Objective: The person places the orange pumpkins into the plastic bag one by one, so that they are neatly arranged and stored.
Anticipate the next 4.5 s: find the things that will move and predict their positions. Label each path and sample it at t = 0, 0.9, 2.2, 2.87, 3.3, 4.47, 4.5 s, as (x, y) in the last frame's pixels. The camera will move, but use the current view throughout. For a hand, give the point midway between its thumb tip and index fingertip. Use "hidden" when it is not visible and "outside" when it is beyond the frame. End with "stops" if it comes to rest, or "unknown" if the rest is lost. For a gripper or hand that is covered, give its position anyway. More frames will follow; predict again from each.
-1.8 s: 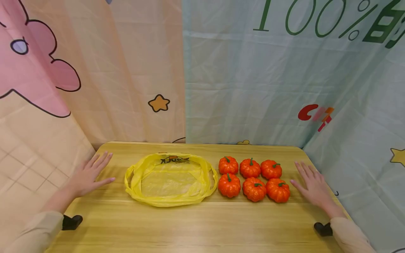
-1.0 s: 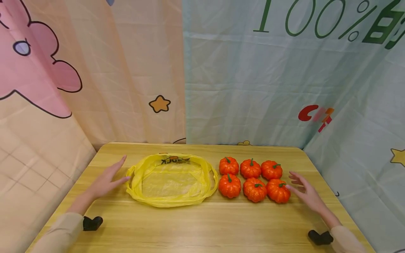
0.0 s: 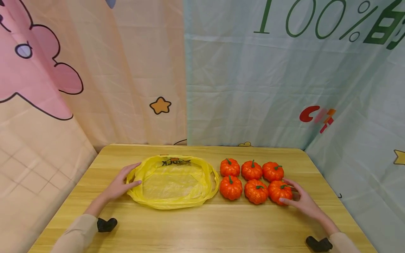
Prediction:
small orange pumpkin: (280, 193) (279, 193) (283, 188) (280, 177) (272, 169) (227, 166) (225, 166)
right hand: (282, 189) (281, 190) (283, 186) (280, 175) (272, 166) (225, 164) (224, 165)

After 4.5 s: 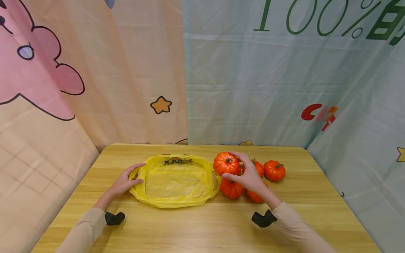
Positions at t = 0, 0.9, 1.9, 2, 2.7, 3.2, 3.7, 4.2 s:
small orange pumpkin: (226, 165) (194, 169) (170, 170) (168, 169) (160, 168) (158, 169) stops
right hand: (224, 164) (191, 167) (167, 168) (165, 168) (157, 168) stops

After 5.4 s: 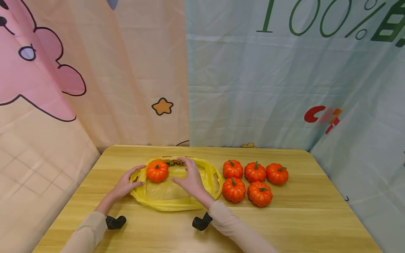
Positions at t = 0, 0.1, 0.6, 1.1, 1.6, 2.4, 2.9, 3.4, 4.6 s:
right hand: (172, 169) (174, 169) (188, 168) (222, 169) (249, 174) (284, 178) (284, 174) (280, 173) (282, 169)

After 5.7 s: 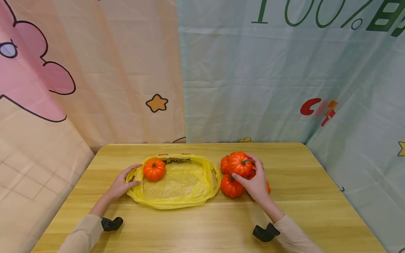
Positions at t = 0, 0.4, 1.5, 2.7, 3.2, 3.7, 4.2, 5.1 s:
small orange pumpkin: (240, 165) (214, 165) (176, 169) stops
right hand: (238, 165) (213, 165) (172, 169) (173, 168) (175, 170) (176, 169) (189, 164) (238, 162)

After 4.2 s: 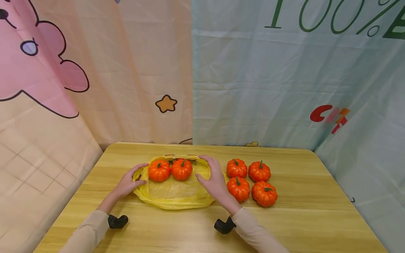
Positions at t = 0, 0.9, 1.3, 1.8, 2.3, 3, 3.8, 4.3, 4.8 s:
small orange pumpkin: (265, 194) (265, 194) (265, 194) (265, 194) (265, 194) (264, 194) (265, 186) (248, 177) (229, 174)
right hand: (196, 166) (246, 166) (260, 170) (269, 178) (271, 185) (264, 193) (265, 189) (248, 180) (228, 176)

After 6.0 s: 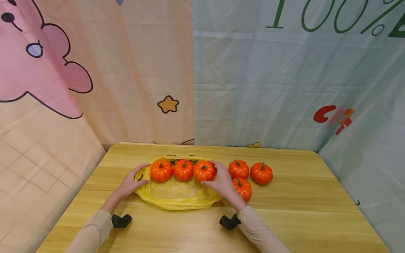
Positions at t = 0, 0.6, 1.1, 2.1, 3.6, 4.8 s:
right hand: (204, 172) (203, 171) (204, 171) (202, 170) (230, 173) (239, 184)

